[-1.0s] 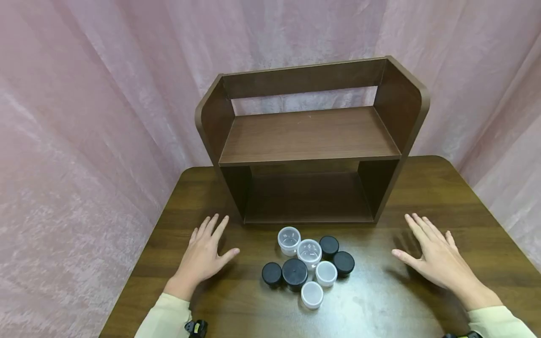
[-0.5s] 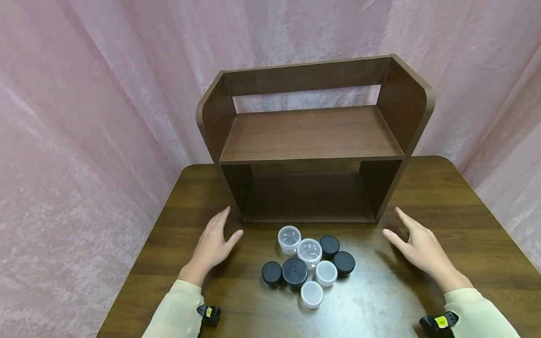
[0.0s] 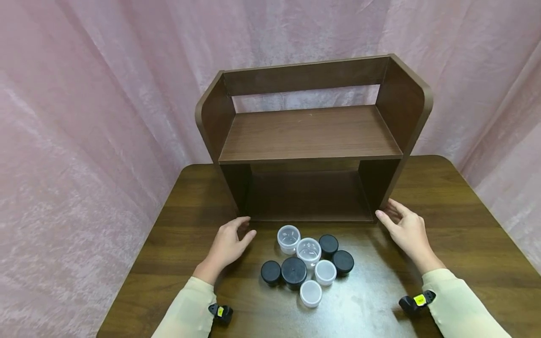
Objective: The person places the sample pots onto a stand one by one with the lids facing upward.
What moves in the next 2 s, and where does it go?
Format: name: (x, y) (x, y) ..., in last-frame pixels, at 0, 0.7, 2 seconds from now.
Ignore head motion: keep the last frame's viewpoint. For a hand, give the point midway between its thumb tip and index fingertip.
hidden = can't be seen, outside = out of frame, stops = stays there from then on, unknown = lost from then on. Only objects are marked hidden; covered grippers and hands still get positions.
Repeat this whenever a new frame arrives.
left hand: (251, 225) (280, 230) (289, 235)

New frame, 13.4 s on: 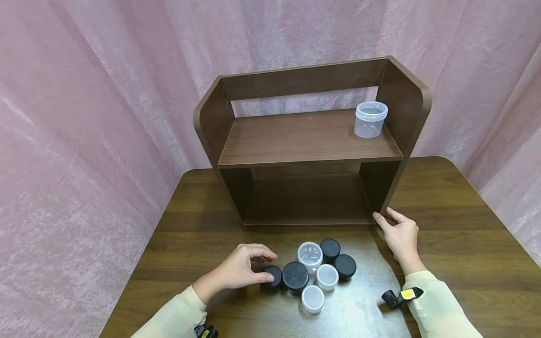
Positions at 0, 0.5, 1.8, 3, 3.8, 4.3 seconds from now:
small black sample pot: (272, 278) (272, 278) (271, 263) (276, 249) (305, 231) (330, 208)
left hand: (273, 267) (274, 275) (273, 259) (276, 245) (304, 228) (327, 207)

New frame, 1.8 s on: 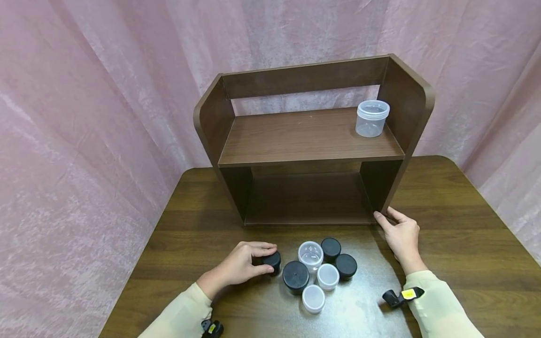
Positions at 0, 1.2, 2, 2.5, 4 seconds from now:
small black sample pot: (271, 263) (276, 249) (306, 230) (331, 208) (354, 143)
left hand: (273, 259) (276, 244) (304, 228) (328, 207) (356, 138)

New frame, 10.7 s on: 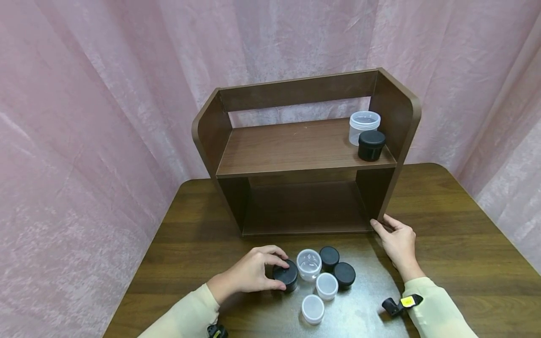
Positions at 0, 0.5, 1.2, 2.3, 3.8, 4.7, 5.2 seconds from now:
large black sample pot: (286, 275) (273, 258) (274, 252) (278, 250) (292, 224) (305, 177) (315, 151)
left hand: (285, 276) (274, 258) (274, 253) (277, 248) (289, 223) (301, 176) (313, 148)

